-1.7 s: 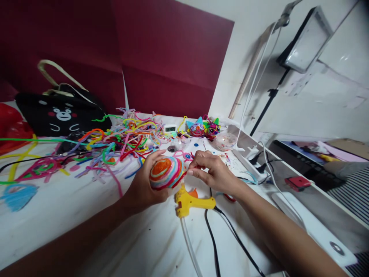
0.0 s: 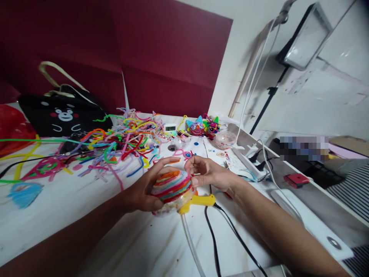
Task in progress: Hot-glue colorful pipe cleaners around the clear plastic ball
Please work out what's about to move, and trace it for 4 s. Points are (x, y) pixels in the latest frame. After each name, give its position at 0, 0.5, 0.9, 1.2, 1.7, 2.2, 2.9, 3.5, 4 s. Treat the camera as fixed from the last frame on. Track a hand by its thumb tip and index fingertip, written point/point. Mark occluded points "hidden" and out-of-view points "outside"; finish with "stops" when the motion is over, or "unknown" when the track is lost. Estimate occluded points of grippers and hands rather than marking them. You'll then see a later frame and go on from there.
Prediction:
clear plastic ball wrapped in colorful pipe cleaners: (172, 189) (171, 190) (176, 174) (178, 167) (174, 168) (171, 171) (170, 172) stops
left hand: (167, 207)/(180, 161) (160, 209)/(176, 159) (167, 189)/(170, 153) (169, 176)/(168, 154) (173, 177)/(169, 159) (178, 186)/(169, 159) (178, 187)/(169, 158) (176, 188)/(169, 158) (175, 187)/(167, 154)
right hand: (190, 187)/(188, 171) (192, 190)/(179, 168) (193, 182)/(186, 158) (192, 174)/(191, 155) (186, 176)/(187, 159) (179, 186)/(184, 164) (179, 184)/(183, 165) (180, 181)/(181, 172) (180, 181)/(183, 178)

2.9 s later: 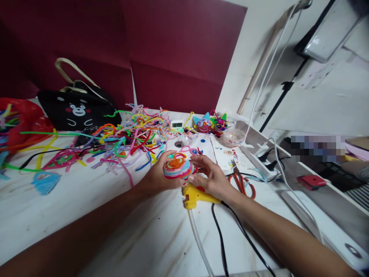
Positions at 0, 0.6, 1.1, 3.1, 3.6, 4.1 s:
clear plastic ball wrapped in colorful pipe cleaners: (178, 167) (177, 169) (176, 168) (174, 162) (172, 161) (171, 159)
yellow hot glue gun: (195, 196) (195, 196) (195, 196) (195, 196) (195, 196) (190, 191)
left hand: (186, 182)/(176, 154) (184, 183)/(176, 153) (183, 182)/(175, 149) (179, 170)/(170, 146) unknown
right hand: (187, 179)/(190, 161) (188, 176)/(189, 168) (188, 176)/(191, 173) unknown

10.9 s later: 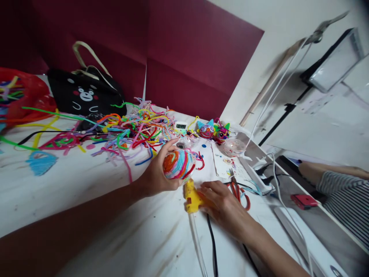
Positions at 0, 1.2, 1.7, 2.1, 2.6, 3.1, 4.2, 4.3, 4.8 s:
clear plastic ball wrapped in colorful pipe cleaners: (179, 165) (184, 172) (186, 173) (187, 171) (186, 171) (187, 172) (176, 164) stops
left hand: (180, 181)/(179, 140) (184, 191)/(186, 145) (184, 192)/(189, 148) (188, 191)/(186, 147) (185, 189)/(188, 147) (186, 192)/(187, 148) (183, 176)/(176, 143) (182, 174)/(175, 143) (179, 163)/(174, 144)
right hand: (202, 203)/(195, 190) (194, 178)/(196, 180) (198, 181)/(199, 183) (195, 185)/(198, 185) (193, 186)/(196, 187) (192, 189)/(196, 190) (205, 197)/(197, 188) (210, 208)/(197, 191) (207, 209)/(195, 193)

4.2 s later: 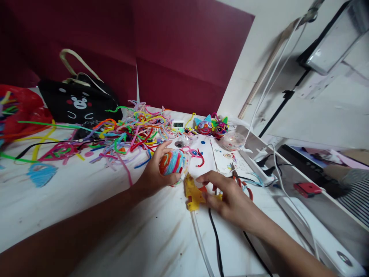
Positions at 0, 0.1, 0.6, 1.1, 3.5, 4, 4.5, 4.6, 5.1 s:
clear plastic ball wrapped in colorful pipe cleaners: (174, 164) (172, 163) (171, 164) (170, 162) (177, 171) (175, 169) (176, 170) stops
yellow hot glue gun: (195, 195) (195, 195) (193, 194) (193, 191) (215, 184) (215, 190) (215, 183) (214, 185) (219, 184)
left hand: (181, 176)/(172, 143) (180, 173)/(171, 143) (176, 163)/(170, 143) (169, 152)/(172, 147) (184, 183)/(177, 149) (183, 182)/(175, 146) (181, 185)/(175, 145) stops
right hand: (205, 195)/(196, 186) (211, 205)/(196, 189) (209, 206)/(196, 191) (211, 204)/(196, 186) (215, 197)/(210, 194) (214, 201)/(206, 193) (215, 197)/(208, 188) (215, 198)/(207, 190) (217, 196)/(211, 184)

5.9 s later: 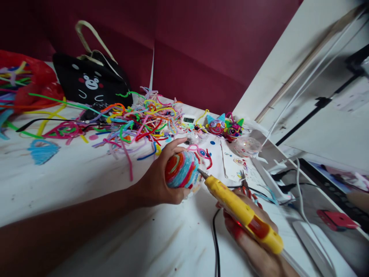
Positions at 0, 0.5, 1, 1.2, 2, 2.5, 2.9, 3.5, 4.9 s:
yellow hot glue gun: (240, 212) (236, 218) (241, 212) (243, 210) (242, 210) (241, 211) (236, 216) (236, 214) (238, 211)
left hand: (187, 192)/(186, 140) (188, 188)/(186, 139) (188, 191)/(186, 140) (187, 192)/(186, 141) (188, 191)/(186, 141) (186, 192)/(183, 140) (187, 188)/(184, 139) (189, 185)/(182, 138) (188, 188)/(184, 139)
right hand: (227, 215)/(219, 211) (224, 211)/(215, 208) (230, 215)/(223, 213) (229, 216)/(223, 215) (233, 218)/(230, 221) (229, 212)/(220, 209) (227, 215)/(218, 215) (227, 218)/(220, 214) (229, 216)/(220, 212)

